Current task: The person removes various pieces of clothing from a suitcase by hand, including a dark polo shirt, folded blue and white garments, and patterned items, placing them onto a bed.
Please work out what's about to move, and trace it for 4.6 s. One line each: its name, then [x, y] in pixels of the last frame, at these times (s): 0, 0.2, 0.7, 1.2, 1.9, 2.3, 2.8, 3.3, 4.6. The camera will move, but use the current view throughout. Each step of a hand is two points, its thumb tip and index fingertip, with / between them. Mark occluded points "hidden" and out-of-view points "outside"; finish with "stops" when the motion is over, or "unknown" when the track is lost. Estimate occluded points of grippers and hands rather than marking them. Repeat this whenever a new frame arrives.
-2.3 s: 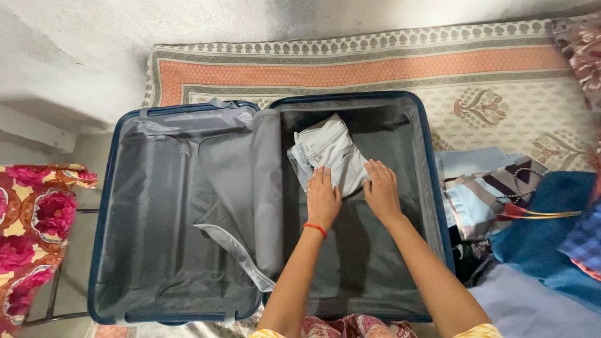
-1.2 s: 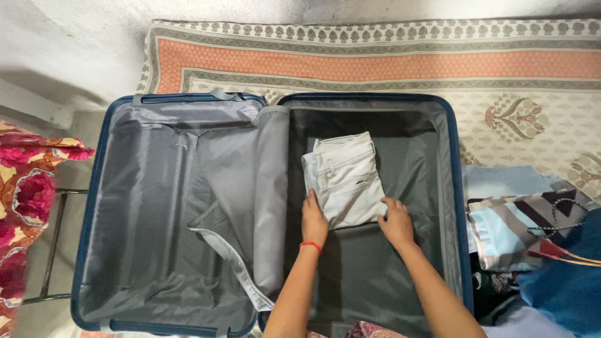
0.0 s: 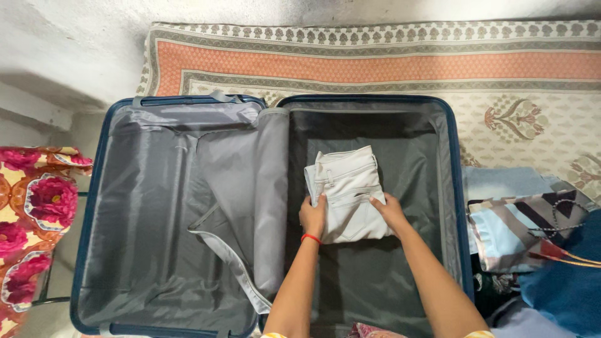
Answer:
folded light grey jeans: [347, 195] [350, 201] [363, 219] [383, 237] [414, 270] [437, 299] [462, 327] outside outside
left hand: [323, 195]/[312, 197] [324, 198]/[313, 199] [333, 214]/[324, 212] [349, 229]/[337, 225] [368, 264]/[358, 253] [381, 291]/[372, 276] [402, 319]/[395, 298] [452, 329]/[442, 308] outside
right hand: [370, 199]/[372, 197] [374, 204]/[373, 203] [388, 224]/[386, 219] [412, 243]/[408, 233] [452, 279]/[446, 263] [482, 312]/[475, 288] outside/[505, 311] outside/[552, 334] outside

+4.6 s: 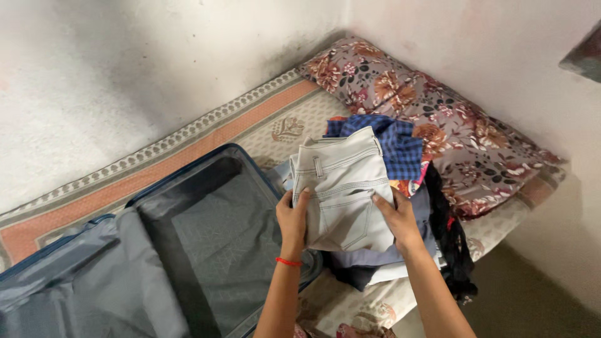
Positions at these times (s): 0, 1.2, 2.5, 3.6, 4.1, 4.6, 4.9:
folded light grey jeans: [343, 190] [435, 186] [436, 195] [451, 202] stops
left hand: [306, 190]/[304, 190] [406, 178]/[400, 179] [419, 213]/[422, 198] [441, 201]/[442, 182] [420, 196]/[422, 179] [385, 194]/[385, 177] [365, 194]/[365, 179]
right hand: [374, 197]/[374, 185] [468, 197]/[467, 191] [435, 221]/[443, 211] [461, 199]/[462, 190] [447, 191]/[447, 181] [417, 184]/[415, 175] [395, 184]/[393, 175]

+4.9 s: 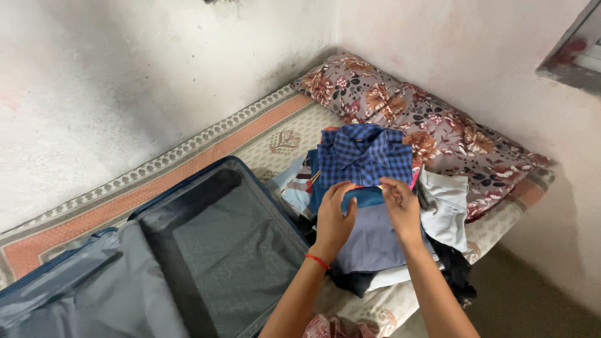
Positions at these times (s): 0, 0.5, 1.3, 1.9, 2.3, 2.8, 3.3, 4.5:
left hand: [354, 199]/[352, 184] [316, 208]/[313, 194] [261, 235]/[256, 221] [217, 268]/[209, 256] [194, 287]/[187, 278] [174, 319]/[159, 316] [180, 329]/outside [205, 283]/[194, 266]
right hand: [385, 189]/[383, 181] [347, 194]/[343, 186] [294, 212]/[289, 205] [250, 245]/[243, 238] [227, 274]/[218, 269] [203, 310]/[195, 305] [195, 331]/[186, 321] [217, 260]/[219, 261]

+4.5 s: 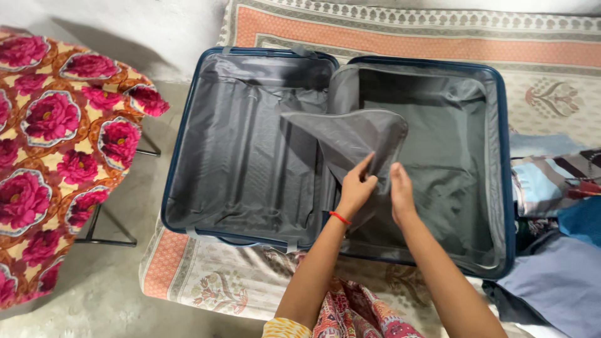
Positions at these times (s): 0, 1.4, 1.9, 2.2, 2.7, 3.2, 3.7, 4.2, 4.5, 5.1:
blue suitcase with grey lining: [336, 161] [336, 161] [358, 147] [360, 146] [363, 127] [357, 121] [353, 118] [353, 120] [356, 127] [360, 131]
left hand: [373, 180]/[371, 155] [381, 209]/[376, 189] [349, 208]/[342, 184] [349, 217]/[346, 187] [368, 186]/[357, 163] [387, 172]/[362, 153] [351, 210]/[350, 200] [356, 211]/[356, 211] [366, 218]/[367, 219] [393, 213]/[391, 214]
right hand: [393, 167]/[387, 167] [470, 228]/[493, 213] [487, 243]/[501, 231] [499, 222]/[510, 213] [517, 139]/[523, 130] [488, 138]/[498, 125] [364, 190]/[375, 173] [373, 189]/[376, 173] [382, 193]/[383, 175] [404, 193]/[401, 175]

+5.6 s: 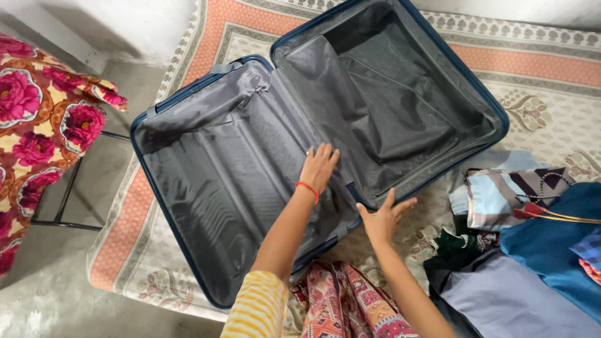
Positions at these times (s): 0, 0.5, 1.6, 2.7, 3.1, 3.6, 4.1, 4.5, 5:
blue suitcase with grey lining: [315, 139] [316, 139] [319, 137] [330, 127] [338, 122] [349, 126] [347, 126] [348, 120] [347, 121]
left hand: [328, 168]/[336, 149] [330, 167]/[333, 147] [347, 145]/[345, 122] [410, 215]/[399, 203] [420, 214]/[417, 200] [350, 181]/[347, 168] [301, 135]/[301, 115] [288, 110]/[288, 94] [291, 112]/[286, 99]
right hand: [359, 205]/[394, 186] [361, 215]/[377, 199] [401, 165]/[403, 149] [390, 222]/[409, 207] [429, 209]/[443, 188] [427, 189]/[440, 163] [391, 144]/[396, 118] [398, 127]/[401, 111] [398, 129]/[400, 117]

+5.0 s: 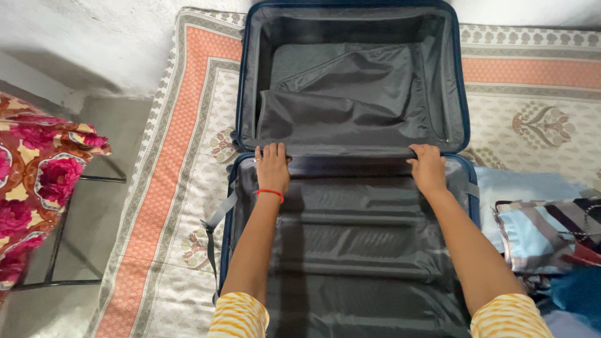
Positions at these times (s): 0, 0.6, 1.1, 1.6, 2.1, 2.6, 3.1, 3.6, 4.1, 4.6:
left hand: [290, 158]/[282, 145] [354, 191]/[349, 165] [446, 262]/[448, 236] [491, 300]/[486, 270] [464, 237]/[470, 237] [437, 217]/[446, 225] [411, 217]/[423, 213] [327, 222]/[331, 216] [252, 231]/[255, 224] [222, 222]/[220, 220]
right hand: [410, 163]/[410, 149] [435, 206]/[443, 185] [482, 256]/[498, 244] [474, 263]/[471, 250] [513, 267]/[517, 247] [465, 278]/[477, 269] [435, 246]/[434, 236] [391, 233]/[391, 228] [351, 238]/[353, 234] [362, 228]/[364, 227]

